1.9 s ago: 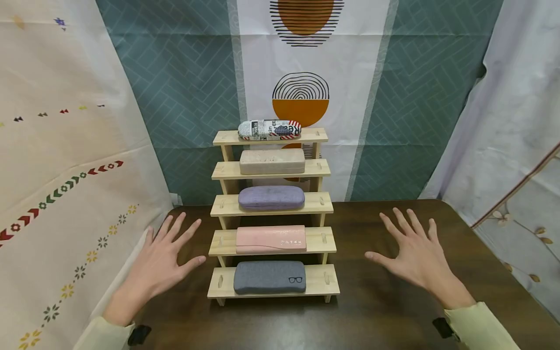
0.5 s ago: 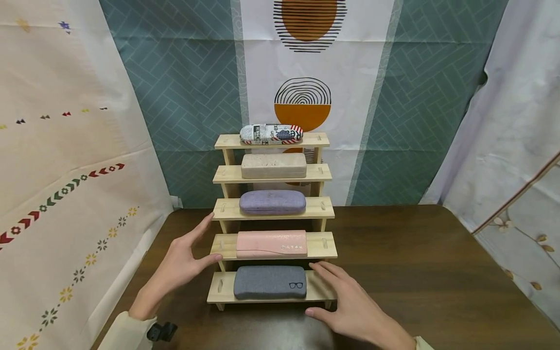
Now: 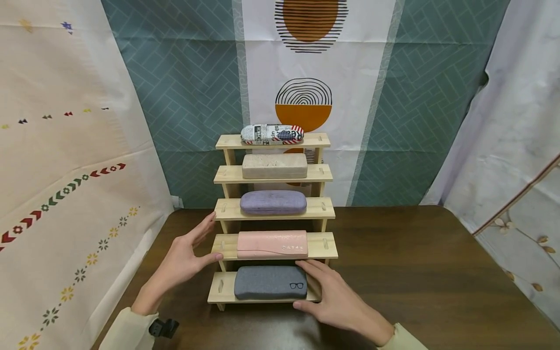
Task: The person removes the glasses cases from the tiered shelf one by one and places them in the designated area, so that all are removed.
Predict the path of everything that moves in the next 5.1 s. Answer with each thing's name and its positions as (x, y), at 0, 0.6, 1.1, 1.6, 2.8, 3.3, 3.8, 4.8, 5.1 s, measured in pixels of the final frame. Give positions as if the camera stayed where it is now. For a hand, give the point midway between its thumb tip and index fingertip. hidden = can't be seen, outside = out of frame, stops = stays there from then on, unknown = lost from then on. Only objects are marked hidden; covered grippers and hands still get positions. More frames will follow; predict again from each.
gray glasses case: (271, 282) (271, 282) (271, 282) (271, 282) (275, 284) (275, 285) (278, 287) (285, 290) (291, 290)

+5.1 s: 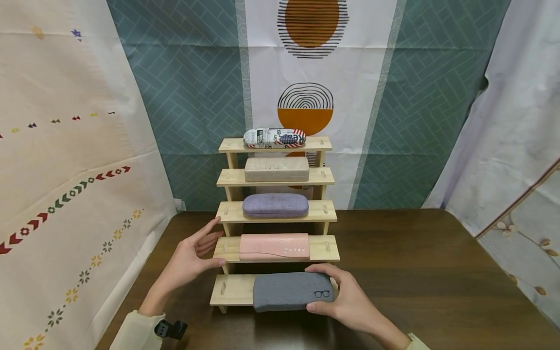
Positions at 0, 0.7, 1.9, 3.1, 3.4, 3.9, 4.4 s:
gray glasses case: (293, 292) (328, 270) (387, 246) (385, 245) (386, 245) (384, 245) (381, 241)
right hand: (302, 289) (340, 270) (399, 246) (393, 244) (394, 243) (391, 241) (388, 238)

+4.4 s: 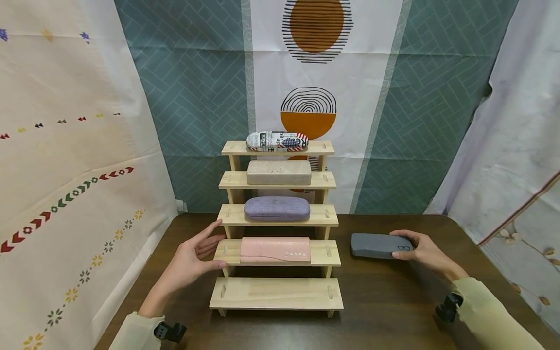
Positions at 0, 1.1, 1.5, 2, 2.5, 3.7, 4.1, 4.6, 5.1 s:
gray glasses case: (382, 246) (376, 235) stops
right hand: (390, 243) (383, 232) (383, 232) (382, 232) (381, 231) (383, 231) (387, 230) (392, 247) (370, 278)

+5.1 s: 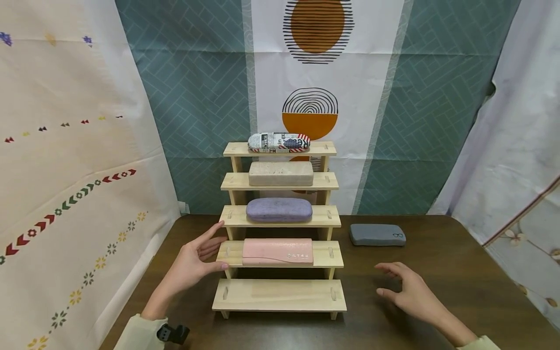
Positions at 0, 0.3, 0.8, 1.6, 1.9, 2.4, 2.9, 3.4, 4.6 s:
right hand: (373, 280) (361, 285) (343, 270) (300, 255) (290, 253) (286, 251) (285, 252) stops

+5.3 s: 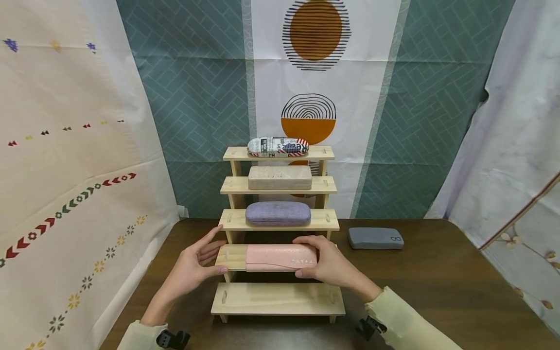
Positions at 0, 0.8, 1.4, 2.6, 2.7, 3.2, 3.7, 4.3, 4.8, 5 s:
pink glasses case: (282, 258) (283, 258) (288, 261) (325, 259) (329, 259) (357, 262) (380, 261) (395, 262) (397, 266) (397, 267)
right hand: (290, 259) (292, 258) (298, 260) (336, 258) (341, 257) (368, 261) (393, 261) (407, 261) (410, 264) (409, 266)

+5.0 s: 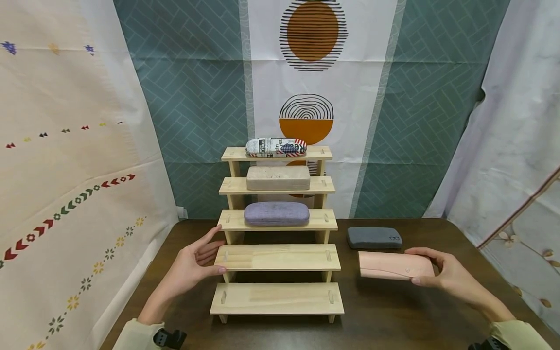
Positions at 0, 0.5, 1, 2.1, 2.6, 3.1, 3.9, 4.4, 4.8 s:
pink glasses case: (396, 266) (393, 267) (389, 265) (386, 261) (385, 261) stops
right hand: (407, 265) (403, 265) (400, 263) (395, 259) stops

